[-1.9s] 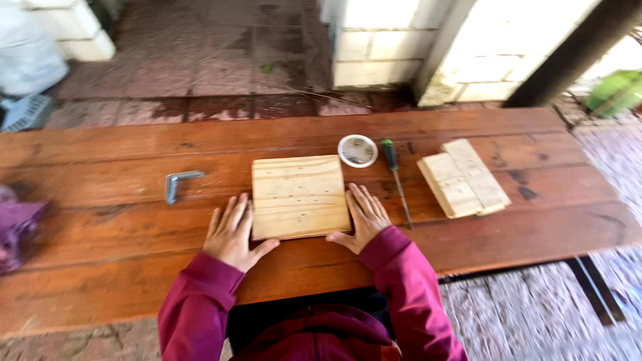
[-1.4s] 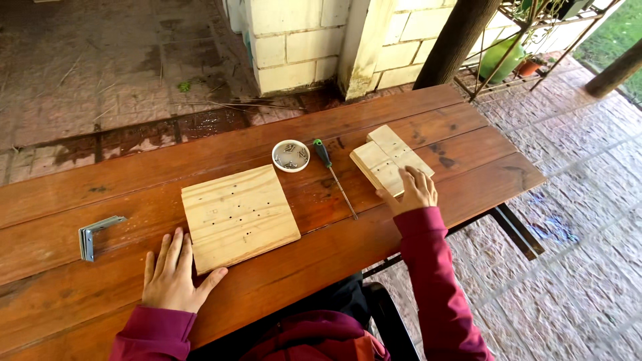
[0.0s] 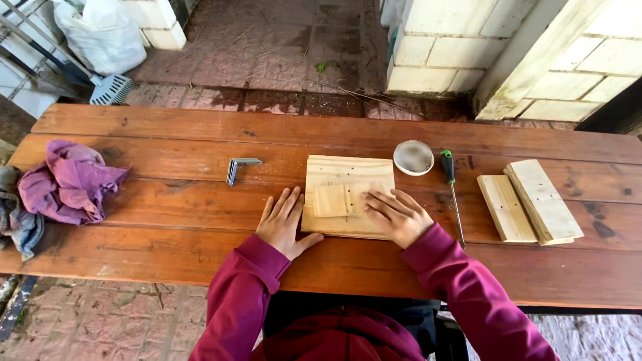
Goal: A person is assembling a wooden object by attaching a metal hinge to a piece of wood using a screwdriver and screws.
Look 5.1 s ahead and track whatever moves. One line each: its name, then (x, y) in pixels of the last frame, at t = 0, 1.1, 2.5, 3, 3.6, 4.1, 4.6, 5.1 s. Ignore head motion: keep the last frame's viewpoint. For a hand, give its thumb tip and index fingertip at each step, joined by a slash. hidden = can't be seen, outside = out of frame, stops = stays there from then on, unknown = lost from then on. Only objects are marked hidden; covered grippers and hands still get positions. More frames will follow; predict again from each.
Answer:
metal L-shaped bracket: hidden hidden (331, 192) (335, 191) (336, 182) (339, 182) (344, 185) (343, 185)
left hand: (324, 236)/(302, 194) (305, 211)/(296, 195) (336, 183)/(333, 176) (335, 188)/(337, 180) (335, 193)/(326, 185) (342, 172)/(335, 171) (350, 178)/(342, 170) (344, 180)/(339, 175)
right hand: (368, 211)/(367, 207) (360, 203)/(357, 178) (355, 206)/(354, 180) (350, 210)/(346, 176) (346, 214)/(348, 186) (352, 221)/(349, 185) (352, 219)/(350, 185) (393, 165)/(392, 156)

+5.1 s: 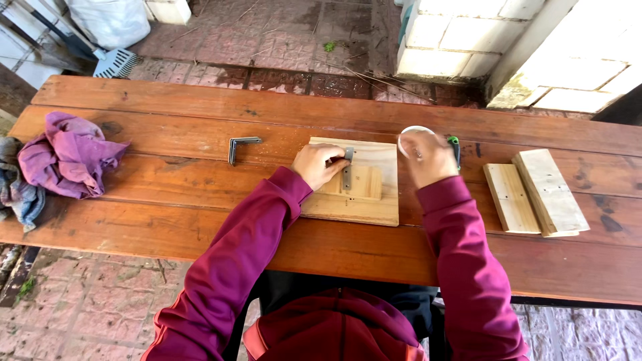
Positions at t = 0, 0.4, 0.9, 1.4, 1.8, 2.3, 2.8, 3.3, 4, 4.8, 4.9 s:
left hand: (348, 163)/(343, 158) (348, 162)/(343, 159) (347, 162)/(343, 158) (348, 161)/(345, 155) (346, 161)/(345, 157) (343, 161)/(344, 159) (343, 161)/(346, 159) (342, 160)/(345, 158) (342, 159)/(342, 160) (335, 158)/(336, 149) (334, 160)/(334, 156)
right hand: (399, 151)/(398, 141) (417, 150)/(416, 145) (416, 152)/(417, 148) (355, 167)/(351, 165) (348, 169)/(348, 168) (348, 168)/(348, 166) (348, 168)/(348, 164) (346, 170)/(347, 163) (346, 172)/(348, 164) (440, 164)/(465, 152) (448, 166)/(468, 153)

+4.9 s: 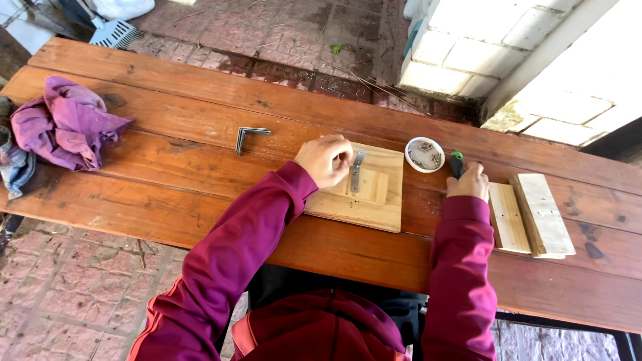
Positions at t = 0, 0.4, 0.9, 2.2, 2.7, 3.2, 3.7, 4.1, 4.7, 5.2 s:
green and black screwdriver: (457, 171) (510, 128) (410, 136) (380, 137) (386, 140) (304, 266) (389, 174) (399, 134) (394, 135) (392, 137)
left hand: (345, 161)/(345, 158) (349, 176)/(355, 167) (351, 174)/(352, 166) (349, 171)/(351, 167) (354, 162)/(356, 153) (357, 161)/(349, 160) (354, 163)/(354, 157) stops
right hand: (448, 180)/(469, 170) (517, 128)/(532, 105) (440, 135)/(415, 106) (368, 145)/(384, 122) (382, 146)/(399, 111) (316, 234)/(307, 217) (357, 175)/(356, 163) (368, 154)/(363, 152) stops

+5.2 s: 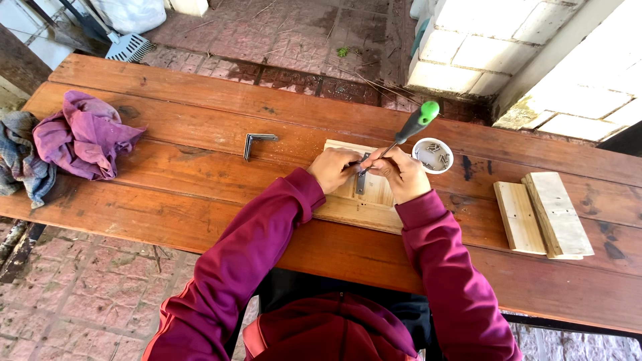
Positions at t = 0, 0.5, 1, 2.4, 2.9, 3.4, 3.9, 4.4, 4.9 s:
green and black screwdriver: (398, 140) (386, 144) (384, 134) (377, 147) (381, 138) (377, 135) (365, 142) (386, 140) (384, 141)
left hand: (361, 166)/(364, 161) (359, 164)/(365, 154) (368, 170)/(358, 169) (367, 169)/(363, 166) (369, 167)/(364, 165) (364, 169)/(361, 165) (362, 173)/(356, 174) (361, 174)/(362, 170) (362, 171)/(362, 168)
right hand: (374, 159)/(370, 157) (363, 161)/(373, 159) (361, 158)/(367, 155) (363, 153)/(375, 152) (361, 147)/(366, 144) (365, 150)/(366, 143) (357, 152)/(367, 150) (368, 150)/(373, 145) (366, 149)/(378, 147)

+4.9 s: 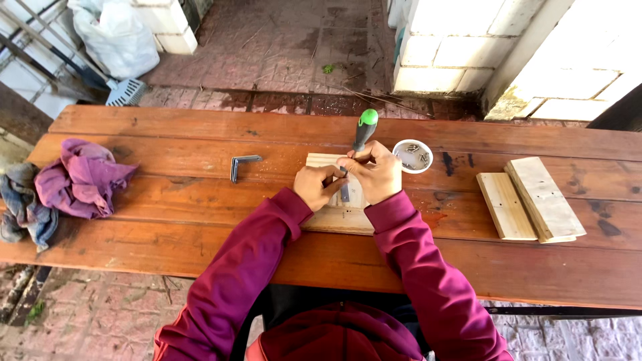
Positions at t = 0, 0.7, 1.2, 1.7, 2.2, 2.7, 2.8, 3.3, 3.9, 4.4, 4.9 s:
green and black screwdriver: (357, 147) (351, 146) (359, 141) (359, 146) (343, 147) (356, 147) (356, 151) (356, 146) (353, 150) (347, 146) (359, 159)
right hand: (341, 158)/(352, 155) (341, 156)/(347, 151) (344, 157)/(345, 150) (345, 158)/(344, 150) (334, 158)/(339, 154) (343, 159)/(344, 153) (345, 158)/(343, 151) (342, 159)/(347, 156) (338, 162)/(351, 162) (333, 161)/(343, 161) (340, 165)/(351, 153)

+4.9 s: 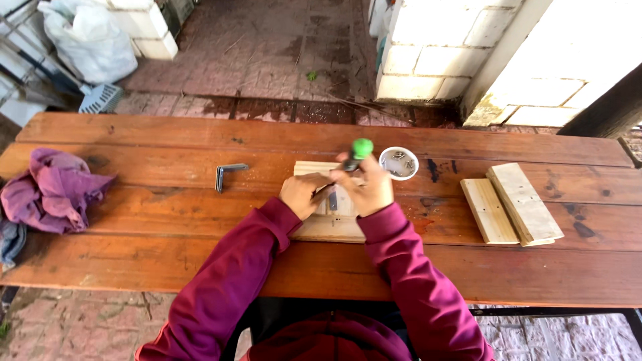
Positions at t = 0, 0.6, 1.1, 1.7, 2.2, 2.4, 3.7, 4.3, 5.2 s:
green and black screwdriver: (349, 166) (398, 156) (388, 164) (365, 159) (349, 149) (348, 134) (335, 162) (328, 179) (458, 210)
left hand: (333, 186)/(333, 184) (322, 180)/(324, 177) (329, 181)/(331, 178) (330, 184)/(332, 178) (322, 178)/(324, 172) (319, 178)/(320, 173) (332, 183)/(336, 183) (331, 183)/(333, 183) (327, 186)/(332, 179)
right hand: (330, 173)/(341, 160) (405, 150)/(392, 141) (423, 156)/(393, 135) (414, 138)/(368, 157) (380, 109)/(350, 125) (349, 130)/(340, 128) (343, 161)/(345, 149) (337, 164)/(342, 156) (457, 228)/(460, 204)

